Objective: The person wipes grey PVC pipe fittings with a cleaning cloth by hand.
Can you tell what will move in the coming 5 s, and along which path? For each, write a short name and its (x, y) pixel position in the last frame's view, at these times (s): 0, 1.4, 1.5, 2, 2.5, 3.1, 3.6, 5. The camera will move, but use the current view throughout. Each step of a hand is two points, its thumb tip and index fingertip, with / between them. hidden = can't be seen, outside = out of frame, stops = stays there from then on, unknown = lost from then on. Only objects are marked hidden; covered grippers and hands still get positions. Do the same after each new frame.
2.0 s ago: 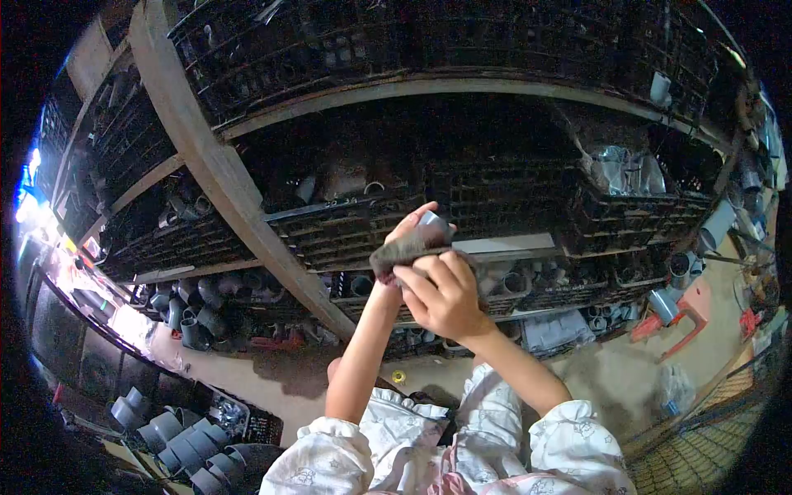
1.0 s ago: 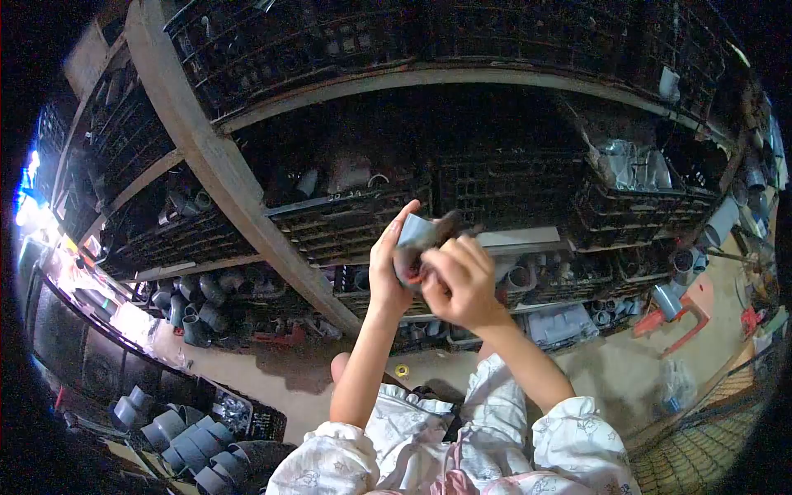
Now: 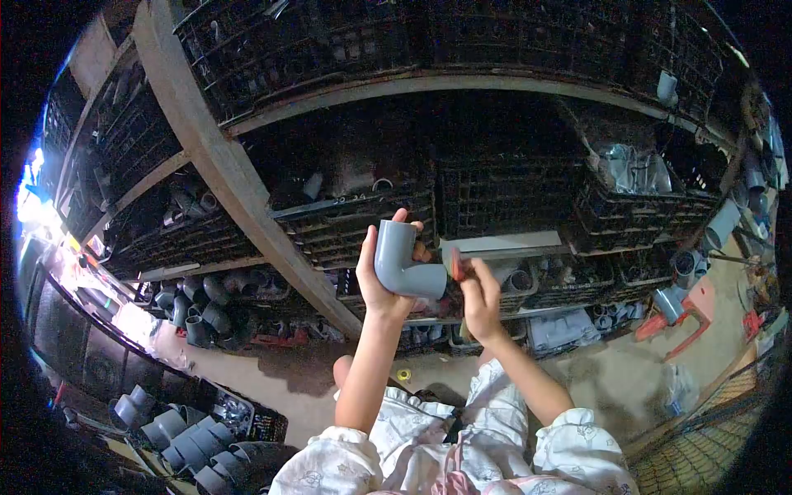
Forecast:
grey PVC elbow fitting: (398, 269) (449, 263) (451, 266) (445, 231) (458, 244) (425, 229) (422, 217) (452, 265)
grey-green and red cleaning cloth: (450, 285) (471, 322) (489, 281) (446, 265) (467, 254) (439, 242) (435, 237) (474, 249)
left hand: (369, 228)/(403, 211) (468, 303)/(452, 257) (461, 305)/(444, 262) (451, 297)/(435, 264) (466, 297)/(449, 264) (409, 236)/(428, 232) (419, 225)/(418, 213) (422, 252)/(466, 233)
right hand: (463, 278)/(458, 271) (489, 259)/(466, 252) (513, 245)/(490, 234) (448, 307)/(448, 298) (467, 287)/(467, 276) (444, 260)/(444, 256) (440, 251)/(440, 251) (471, 261)/(475, 255)

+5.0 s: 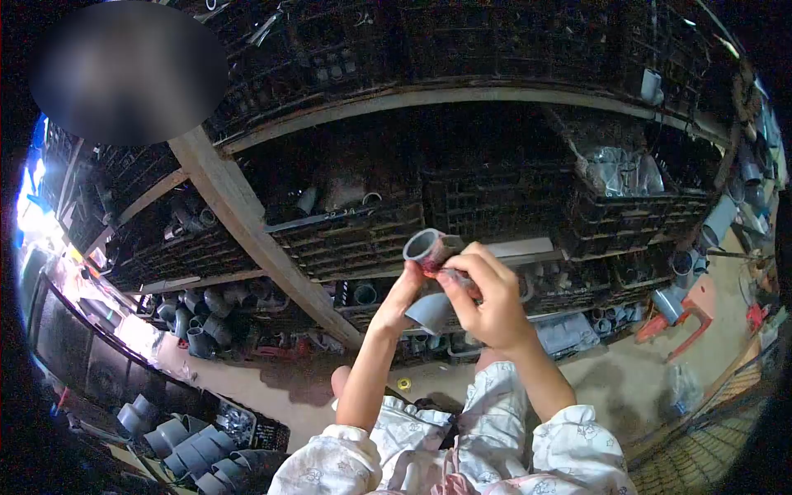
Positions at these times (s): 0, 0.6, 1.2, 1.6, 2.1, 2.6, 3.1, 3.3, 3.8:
grey PVC elbow fitting: (433, 275) (430, 292) (423, 292) (420, 280) (417, 280) (405, 298) (411, 297) stops
grey-green and red cleaning cloth: (449, 260) (515, 302) (437, 267) (443, 315) (425, 308) (433, 325) (430, 348) (423, 341) (429, 333)
left hand: (402, 264)/(448, 243) (378, 268)/(443, 250) (389, 271)/(432, 248) (439, 293)/(422, 248) (401, 283)/(420, 253) (410, 296)/(408, 268) (412, 297)/(414, 280) (408, 290)/(409, 276) (402, 284)/(402, 272)
right hand: (446, 271)/(450, 266) (550, 275)/(542, 264) (436, 280)/(437, 272) (441, 305)/(439, 301) (429, 310)/(430, 304) (431, 318)/(431, 310) (430, 333)/(426, 325) (425, 336)/(421, 328) (425, 348)/(425, 342)

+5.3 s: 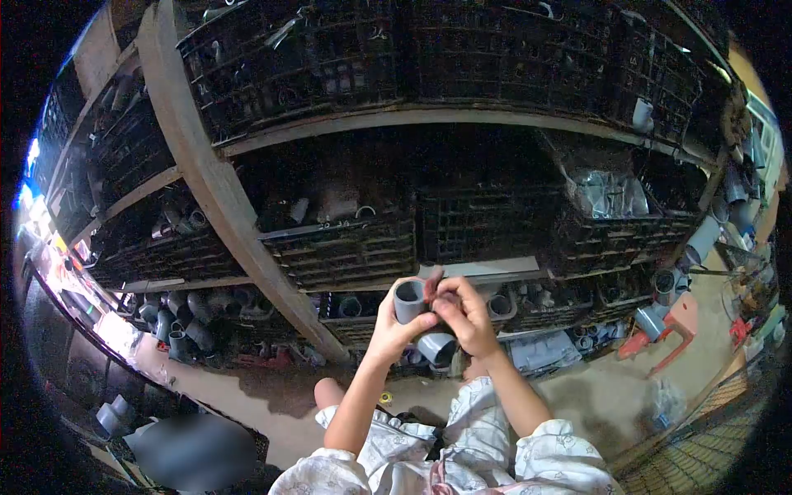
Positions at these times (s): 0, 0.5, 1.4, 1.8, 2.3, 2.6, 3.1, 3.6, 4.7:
grey PVC elbow fitting: (418, 319) (415, 323) (410, 318) (403, 304) (414, 307) (419, 294) (427, 289) (447, 296) (304, 206)
grey-green and red cleaning cloth: (438, 292) (445, 311) (438, 332) (425, 350) (436, 343) (433, 355) (435, 345) (452, 352) (506, 388)
left hand: (438, 318)/(423, 287) (412, 305)/(411, 284) (383, 300)/(396, 280) (369, 283)/(398, 270) (394, 293)/(390, 264) (400, 295)/(391, 280) (428, 303)/(422, 287) (433, 310)/(426, 282) (303, 211)/(286, 204)
right hand: (438, 302)/(437, 295) (443, 302)/(443, 297) (441, 308)/(440, 301) (439, 324)/(439, 315) (462, 294)/(461, 287) (458, 306)/(456, 299) (449, 303)/(449, 296) (476, 297)/(472, 293) (530, 355)/(524, 358)

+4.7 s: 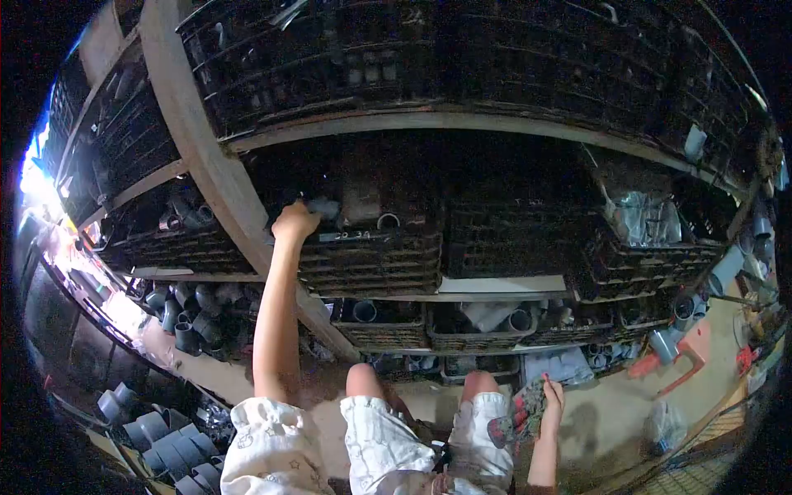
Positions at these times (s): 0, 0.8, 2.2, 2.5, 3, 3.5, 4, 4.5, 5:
grey-green and red cleaning cloth: (520, 415) (561, 420) (546, 432) (551, 428) (550, 436) (552, 432) (544, 431) (548, 435) (560, 444)
left hand: (319, 214)/(301, 204) (509, 182)/(500, 175) (329, 233)/(324, 231) (329, 235)/(324, 224) (330, 235)/(323, 222) (327, 228)/(316, 219) (330, 159)/(328, 157) (433, 151)/(435, 146) (412, 147)/(409, 140)
right hand: (548, 383)/(542, 385) (586, 398)/(584, 399) (577, 411)/(575, 412) (579, 409)/(577, 409) (582, 419)/(577, 419) (580, 414)/(579, 414) (571, 411)/(569, 412) (577, 415)/(575, 416) (589, 427)/(586, 424)

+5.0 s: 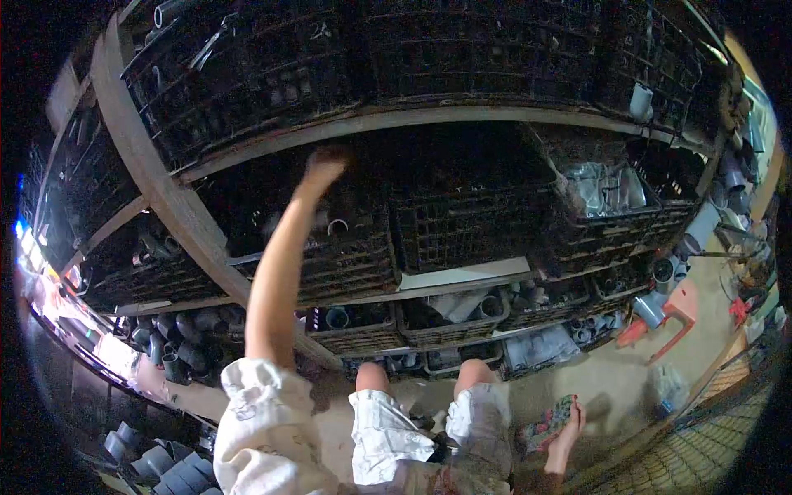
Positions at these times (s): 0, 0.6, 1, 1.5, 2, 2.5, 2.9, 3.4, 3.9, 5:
grey-green and red cleaning cloth: (548, 424) (527, 410) (532, 412) (554, 409) (530, 393) (541, 405) (546, 402) (557, 418) (540, 404) hidden
left hand: (350, 152)/(348, 146) (307, 244)/(309, 235) (296, 204)/(287, 193) (350, 206)/(342, 202) (292, 256)/(287, 246) (288, 246)/(283, 221) (328, 184)/(316, 159) (399, 175)/(400, 168) (282, 234)/(277, 228) (433, 214)/(426, 210)
right hand: (576, 404)/(572, 401) (553, 387)/(552, 388) (561, 389)/(559, 389) (584, 395)/(583, 392) (563, 372)/(560, 368) (573, 385)/(569, 385) (575, 380)/(572, 381) (590, 397)/(589, 394) (571, 381)/(568, 382) (594, 443)/(595, 438)

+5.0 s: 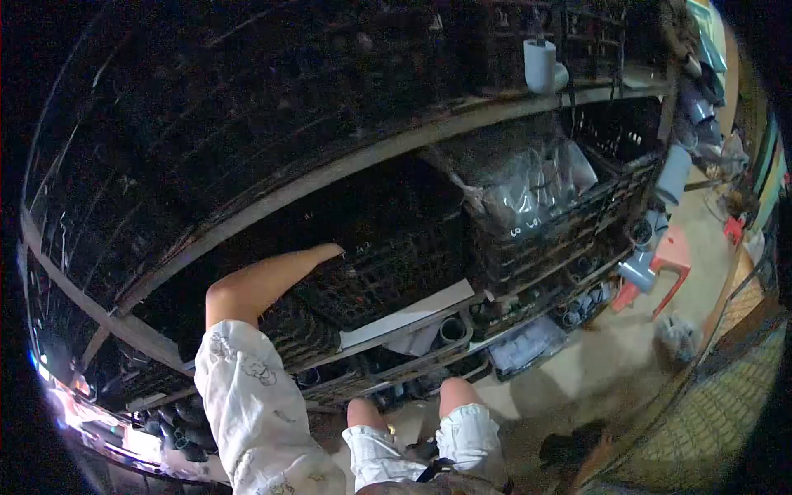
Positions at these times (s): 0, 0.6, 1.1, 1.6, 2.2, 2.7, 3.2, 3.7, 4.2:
grey-green and red cleaning cloth: hidden (567, 424) (576, 445) (547, 432) (494, 432) (507, 425) (437, 435) (329, 433) (385, 402)
short straight grey PVC coupling: hidden hidden hidden hidden hidden (221, 325) (212, 398) (281, 414) (354, 422)
black plastic piece: hidden (408, 198) (511, 202) stops
left hand: (353, 264)/(348, 259) (422, 220)/(408, 193) (503, 216)/(488, 182) (232, 310)/(219, 295) (223, 333)/(221, 323) (215, 315)/(213, 318) (188, 375)/(197, 366) (305, 382)/(308, 376) (370, 453)/(317, 396)
right hand: (599, 438)/(599, 432) (592, 413)/(591, 409) (606, 432)/(603, 431) (580, 414)/(580, 408) (520, 408)/(517, 403) (536, 406)/(539, 392) (467, 400)/(445, 387) (326, 425)/(330, 389) (374, 391)/(356, 378)

